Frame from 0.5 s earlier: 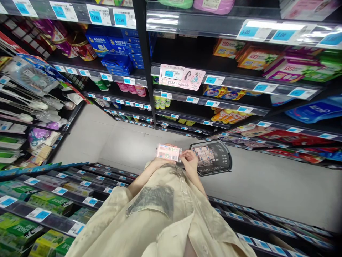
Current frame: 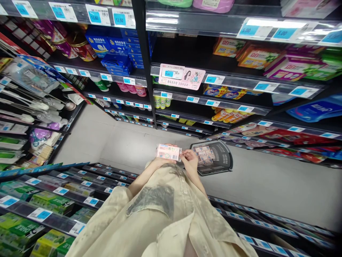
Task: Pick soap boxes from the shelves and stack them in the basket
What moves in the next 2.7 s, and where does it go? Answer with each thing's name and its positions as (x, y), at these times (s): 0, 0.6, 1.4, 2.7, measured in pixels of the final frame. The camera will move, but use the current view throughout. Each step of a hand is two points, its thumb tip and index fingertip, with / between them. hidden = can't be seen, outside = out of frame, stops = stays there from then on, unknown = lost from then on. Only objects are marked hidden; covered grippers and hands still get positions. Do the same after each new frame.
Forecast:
pink soap box: (168, 152) (166, 150) (171, 152) (177, 155)
left hand: (176, 163)/(174, 145) (175, 160)/(172, 148) (169, 154)/(171, 146) (175, 158)/(176, 148)
right hand: (180, 154)/(184, 153) (177, 153)/(179, 154) (175, 155)/(176, 152) (181, 151)/(180, 149)

